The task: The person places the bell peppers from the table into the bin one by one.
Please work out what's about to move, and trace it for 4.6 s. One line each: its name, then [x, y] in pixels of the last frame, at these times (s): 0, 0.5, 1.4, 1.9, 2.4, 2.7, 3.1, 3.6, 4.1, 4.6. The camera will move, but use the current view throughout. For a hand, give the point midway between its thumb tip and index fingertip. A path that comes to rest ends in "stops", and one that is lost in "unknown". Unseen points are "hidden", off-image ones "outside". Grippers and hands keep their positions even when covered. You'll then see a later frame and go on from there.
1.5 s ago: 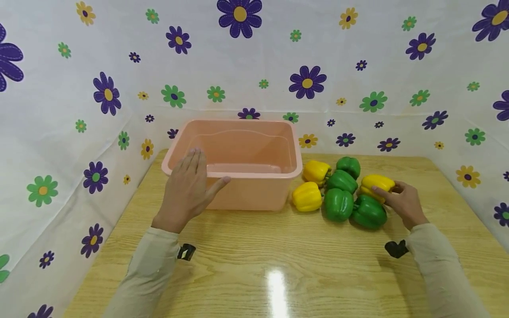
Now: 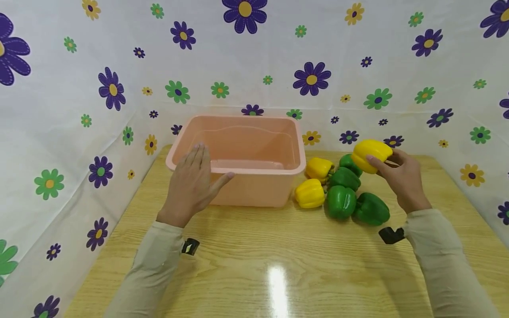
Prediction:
yellow bell pepper: [371, 156] [359, 148] [343, 140] [333, 136] [324, 135] [318, 134] [315, 135] [309, 136] [305, 136] [301, 137]
right hand: [360, 153] [348, 146] [334, 137] [325, 134] [316, 132] [311, 132] [307, 133] [303, 133] [298, 134] [294, 134]

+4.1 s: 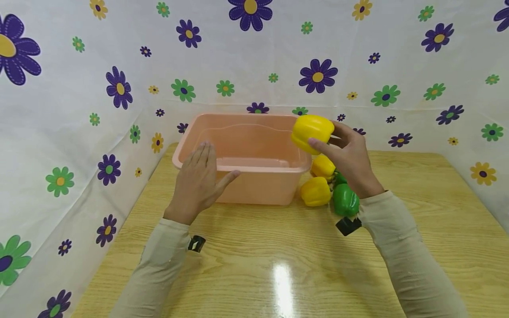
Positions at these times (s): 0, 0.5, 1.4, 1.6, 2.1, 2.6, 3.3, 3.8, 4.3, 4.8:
yellow bell pepper: [312, 134] [307, 135] [302, 137] [300, 138] [298, 138] [296, 140] [294, 141] [267, 159] stops
right hand: [304, 132] [300, 132] [294, 134] [293, 135] [291, 136] [290, 136] [288, 137] [297, 130] [314, 128] [336, 132]

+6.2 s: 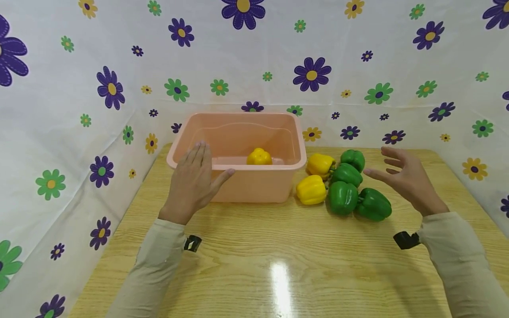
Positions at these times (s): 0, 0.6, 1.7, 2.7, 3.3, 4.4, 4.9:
right hand: [358, 158] [362, 171] [361, 186] [358, 194] [358, 195] stops

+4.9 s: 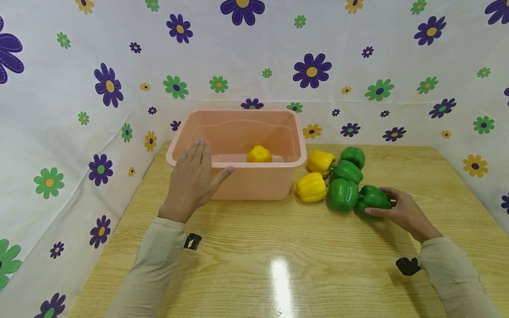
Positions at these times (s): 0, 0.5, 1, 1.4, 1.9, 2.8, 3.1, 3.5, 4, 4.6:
green bell pepper: [375, 201] [376, 202] [379, 198] [380, 194] [381, 187] [375, 169] [369, 163] [361, 158] [351, 152] [341, 145]
right hand: [356, 196] [357, 196] [362, 193] [363, 190] [364, 183] [357, 166] [352, 160] [347, 155] [339, 149] [329, 142]

